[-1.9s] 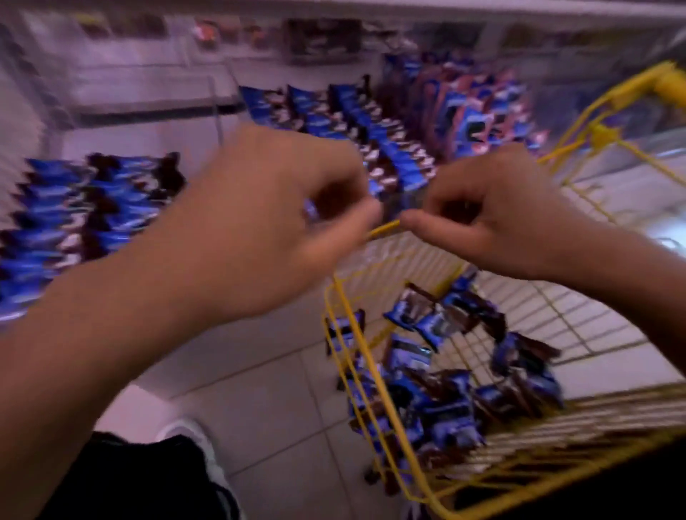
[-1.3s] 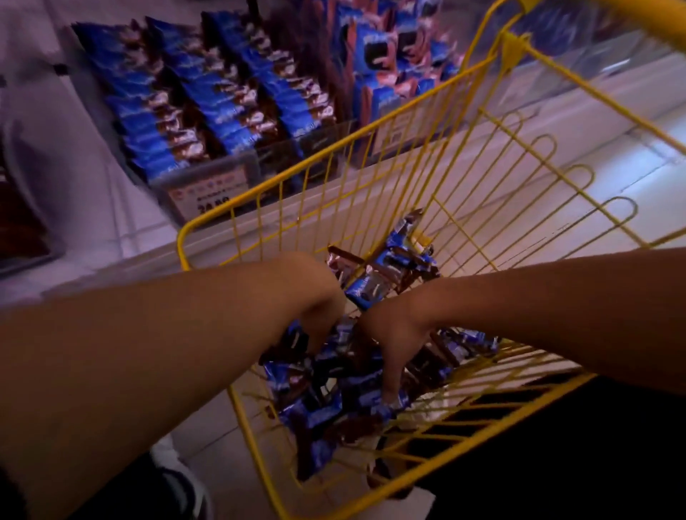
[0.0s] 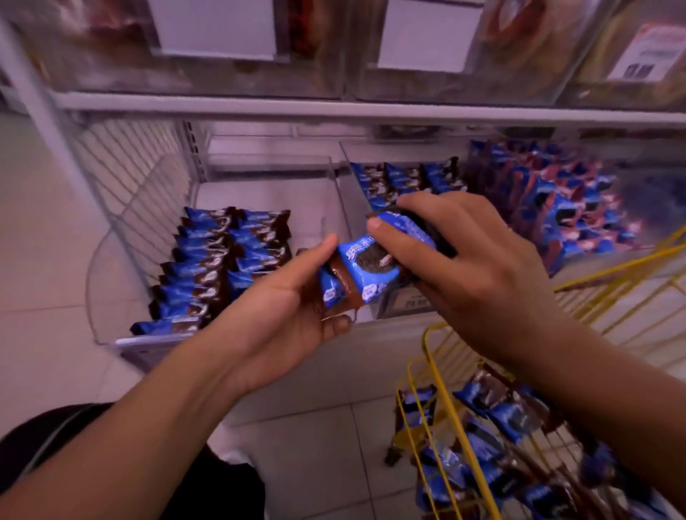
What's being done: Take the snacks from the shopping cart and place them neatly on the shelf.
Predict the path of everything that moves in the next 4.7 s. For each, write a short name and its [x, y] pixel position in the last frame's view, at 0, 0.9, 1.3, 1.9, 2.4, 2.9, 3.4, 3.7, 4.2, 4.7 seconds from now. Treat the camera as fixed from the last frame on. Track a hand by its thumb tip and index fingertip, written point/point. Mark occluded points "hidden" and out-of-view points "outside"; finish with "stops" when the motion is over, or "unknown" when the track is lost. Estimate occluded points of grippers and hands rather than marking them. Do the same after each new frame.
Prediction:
blue and brown snack packets: [341, 284] [268, 266] [239, 235] [232, 245] [239, 254] [240, 298] [247, 299] hidden hidden hidden
blue and brown snack packet: [399, 234] [323, 216] [291, 218] [244, 239] [245, 253] [242, 306] [249, 309] hidden hidden hidden
left hand: [340, 237]/[379, 253] [277, 260]/[290, 237] [246, 226]/[241, 207] [227, 207]/[250, 214] [242, 245]/[223, 204] [242, 317]/[240, 272] [238, 327]/[238, 278] [280, 224]/[284, 232] outside/[531, 477] [505, 458]/[504, 415]
right hand: [415, 240]/[390, 211] [320, 246]/[296, 188] [306, 222]/[297, 205] [242, 247]/[234, 196] [244, 281]/[226, 241] [244, 332]/[235, 283] [254, 330]/[252, 286] [346, 298]/[329, 273] outside/[573, 464] outside/[527, 505]

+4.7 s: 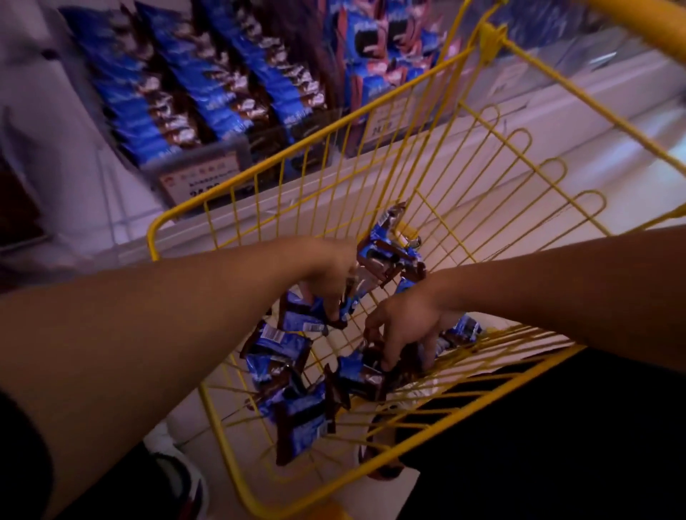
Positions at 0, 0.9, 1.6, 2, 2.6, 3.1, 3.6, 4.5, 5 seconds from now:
blue and brown snack packets: [359, 281] outside outside outside outside [30, 115] [23, 124] [43, 133] hidden
blue and brown snack packet: [405, 359] [139, 187] outside outside outside outside outside outside hidden
left hand: [339, 320]/[345, 282] outside/[10, 90] outside outside outside outside outside outside outside
right hand: [388, 366]/[374, 349] outside/[23, 131] outside outside outside [33, 136]/[39, 108] [18, 131]/[8, 95] [45, 140]/[30, 109] outside/[30, 88]

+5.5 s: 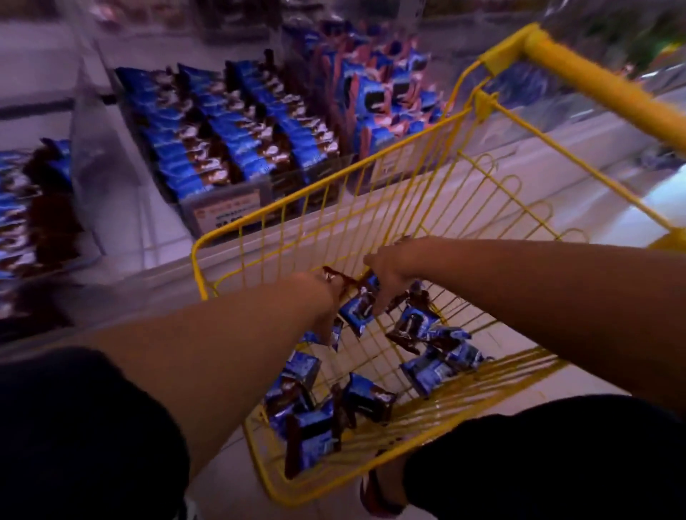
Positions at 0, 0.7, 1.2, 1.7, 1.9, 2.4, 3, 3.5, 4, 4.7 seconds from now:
blue and brown snack packets: [338, 284] [336, 319] [293, 245] [311, 251] [298, 245] [120, 200] outside outside [77, 201] [2, 185]
blue and brown snack packet: [359, 309] [381, 291] [356, 252] [319, 249] [305, 243] [95, 193] hidden hidden hidden hidden
blue and brown snack packet: hidden hidden [363, 317] [365, 318] [356, 297] [262, 197] outside outside [83, 205] hidden
left hand: [338, 339]/[338, 278] [351, 307]/[353, 309] [334, 186]/[325, 244] [333, 268]/[325, 266] [328, 241]/[329, 249] [126, 170]/[182, 187] outside outside [29, 224]/[13, 183] outside
right hand: [367, 311]/[369, 256] [398, 316]/[384, 302] [368, 282]/[363, 268] [374, 343]/[360, 302] [358, 298]/[369, 300] [271, 187]/[227, 164] outside outside [76, 217]/[75, 176] [20, 157]/[56, 121]

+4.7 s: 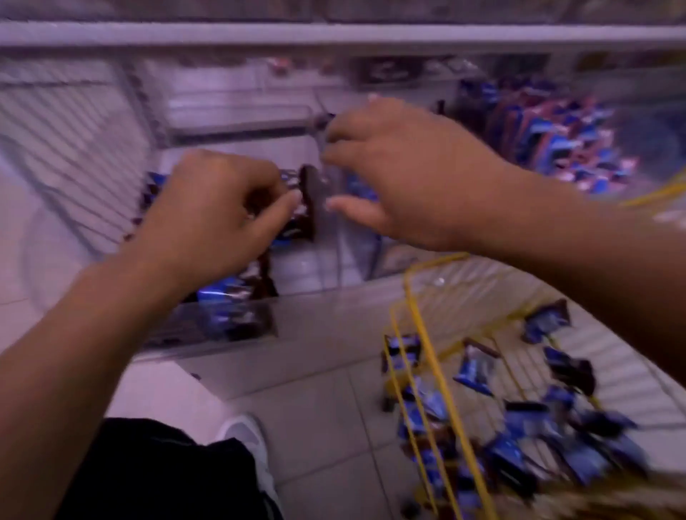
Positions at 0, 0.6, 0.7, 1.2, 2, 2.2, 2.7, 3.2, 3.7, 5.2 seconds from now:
blue and brown snack packet: [477, 367] [504, 354] [510, 352] [543, 336] [298, 204] [286, 205] [276, 226] [268, 213] [255, 186] [271, 205]
blue and brown snack packets: [570, 371] [572, 372] [572, 372] [573, 373] [382, 177] [359, 194] [344, 153] [338, 162] [290, 149] [290, 219]
left hand: [301, 193]/[284, 211] [481, 402]/[495, 360] [492, 391]/[498, 358] [558, 331]/[564, 336] [309, 226]/[306, 168] [296, 217]/[305, 185] [320, 225]/[311, 175] [263, 186]/[287, 198] [245, 169]/[257, 169] [211, 133]/[218, 155]
right hand: [322, 201]/[333, 169] [555, 449]/[532, 365] [555, 446]/[541, 375] [612, 391]/[596, 371] [382, 187]/[357, 173] [356, 189]/[348, 193] [321, 179]/[316, 146] [330, 173]/[314, 154] [282, 151]/[276, 126] [266, 239]/[261, 194]

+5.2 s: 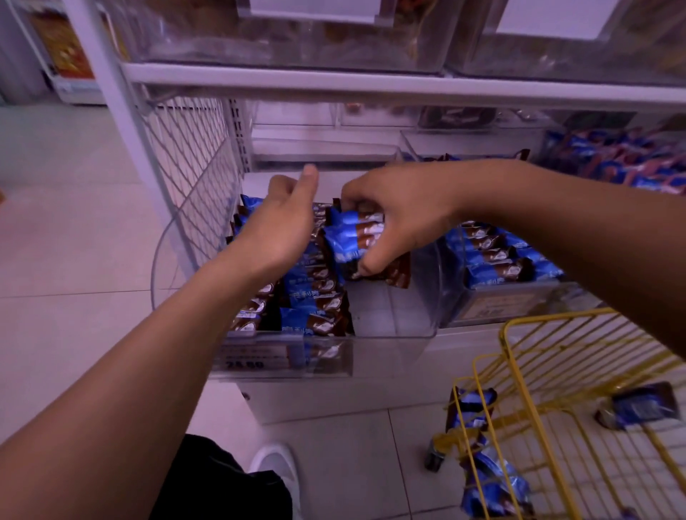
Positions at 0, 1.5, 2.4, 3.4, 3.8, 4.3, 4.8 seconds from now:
blue and brown snack packet: hidden outside outside [676, 385] [471, 258] [350, 202] [349, 256]
blue and brown snack packets: hidden outside outside outside [613, 254] [497, 208] [417, 197]
left hand: [317, 165]/[309, 184] outside/[566, 492] outside outside/[660, 386] [495, 246]/[525, 254] [377, 229]/[373, 208] [390, 244]/[384, 263]
right hand: [356, 272]/[352, 227] outside outside outside [613, 281]/[583, 205] [505, 237]/[490, 166] [408, 257]/[382, 179]

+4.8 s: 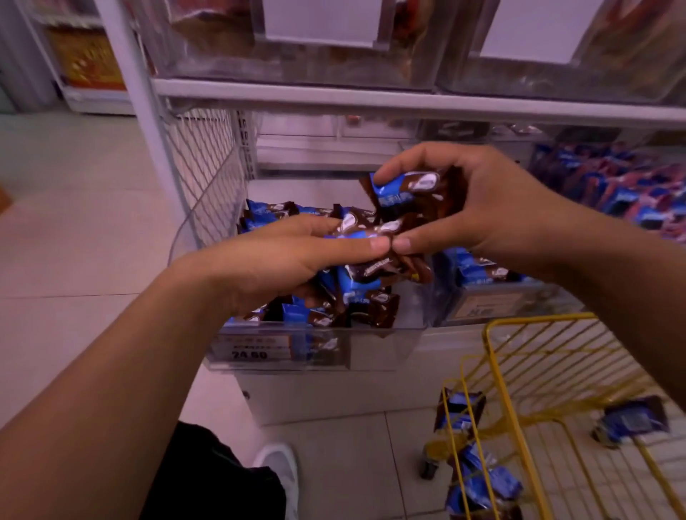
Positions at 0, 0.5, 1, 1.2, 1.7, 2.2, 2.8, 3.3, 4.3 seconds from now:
blue and brown snack packet: [348, 252] [329, 220] [336, 224] [338, 215] [353, 259] [352, 310] [364, 316] hidden hidden
blue and brown snack packets: [409, 198] [403, 204] [361, 216] [356, 214] [358, 272] [358, 316] [370, 331] hidden hidden
left hand: [385, 239]/[380, 259] [334, 201]/[326, 214] [323, 178]/[345, 221] [376, 256]/[363, 220] [361, 317]/[349, 223] [308, 323]/[314, 309] [310, 328]/[312, 310] [559, 330]/[531, 328] [481, 401]/[477, 398]
right hand: [401, 251]/[379, 182] [411, 217]/[391, 201] [373, 225]/[365, 202] [365, 237]/[364, 198] [360, 302]/[345, 261] [366, 344]/[362, 298] [362, 332]/[379, 307] [565, 315]/[576, 323] outside

